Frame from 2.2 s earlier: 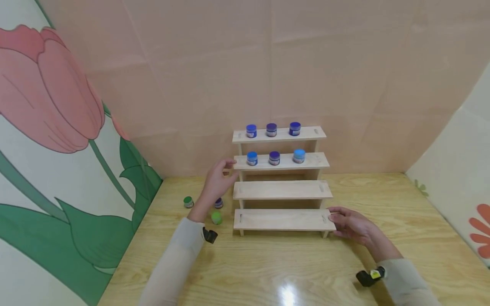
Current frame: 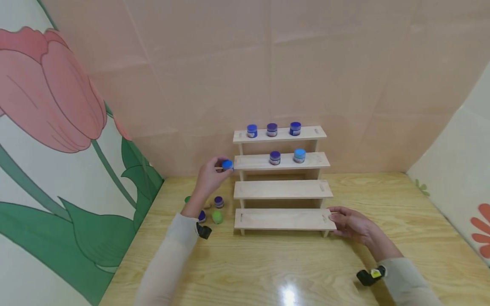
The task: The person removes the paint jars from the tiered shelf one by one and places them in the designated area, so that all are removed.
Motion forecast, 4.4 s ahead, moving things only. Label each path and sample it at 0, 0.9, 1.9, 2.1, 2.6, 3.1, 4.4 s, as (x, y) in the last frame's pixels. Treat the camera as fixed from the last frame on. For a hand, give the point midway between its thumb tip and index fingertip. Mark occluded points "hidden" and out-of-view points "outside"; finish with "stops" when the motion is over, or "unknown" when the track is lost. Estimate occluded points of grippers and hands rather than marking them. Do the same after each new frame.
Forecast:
medium blue paint jar: (227, 166) (200, 192) (187, 208) (186, 209) (184, 213) stops
left hand: (240, 165) (211, 190) (197, 206) (196, 208) (195, 211) (194, 205) (250, 164)

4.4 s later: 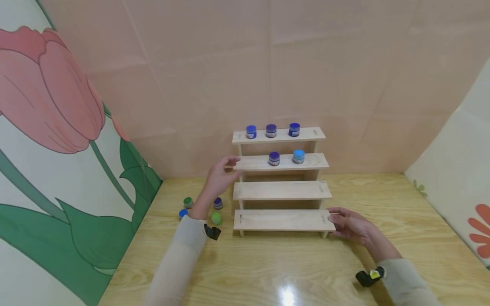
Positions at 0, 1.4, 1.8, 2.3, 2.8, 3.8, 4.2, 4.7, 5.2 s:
purple paint jar: (274, 158) (274, 158) (275, 158) (268, 157) (253, 163) (221, 189) (212, 201) (209, 215) (210, 226)
left hand: (250, 165) (282, 153) (286, 156) (281, 157) (266, 163) (232, 187) (223, 200) (220, 214) (222, 226)

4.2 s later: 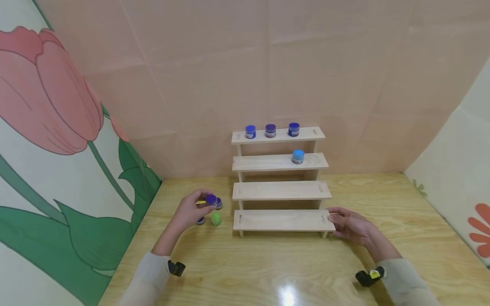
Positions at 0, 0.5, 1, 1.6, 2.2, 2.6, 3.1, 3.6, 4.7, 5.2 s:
purple paint jar: (211, 201) (209, 215) (210, 226) (211, 233) stops
left hand: (222, 200) (220, 215) (221, 226) (223, 234) (224, 228) (236, 209) (258, 192) (278, 173) (306, 154) (310, 153)

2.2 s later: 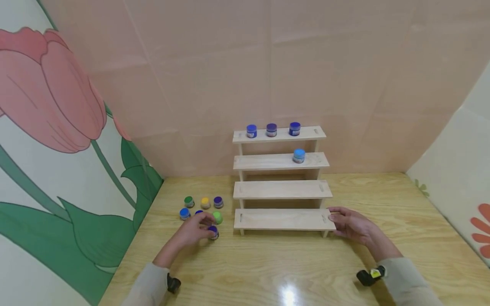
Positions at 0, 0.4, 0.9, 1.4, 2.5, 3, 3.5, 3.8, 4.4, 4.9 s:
light blue paint jar: (299, 156) (299, 156) (299, 156) (299, 156) (299, 156) (299, 155) (299, 156) (293, 159) (267, 167) (244, 178)
left hand: (225, 226) (237, 208) (258, 191) (279, 172) (307, 153) (311, 153) (311, 155) (306, 159) (280, 168) (256, 178)

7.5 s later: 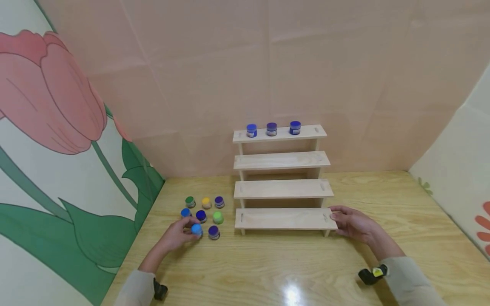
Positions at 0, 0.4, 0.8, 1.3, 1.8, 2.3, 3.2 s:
left hand: (208, 230) (207, 230) (212, 209) (228, 173) (241, 148) (252, 130) (261, 128)

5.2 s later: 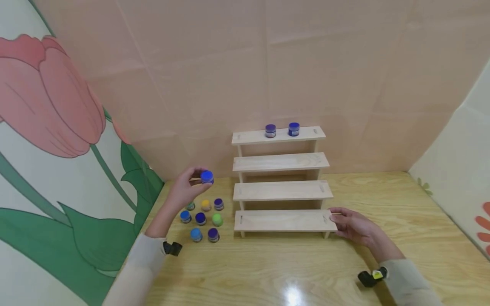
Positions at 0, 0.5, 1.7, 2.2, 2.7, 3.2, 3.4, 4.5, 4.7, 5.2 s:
royal blue paint jar: (207, 178) (192, 195) (179, 226) (179, 230) (180, 232) (180, 233) (180, 233) hidden hidden hidden
left hand: (219, 178) (203, 194) (189, 224) (189, 229) (189, 230) (193, 206) (205, 192) (253, 143) (258, 138) (269, 129)

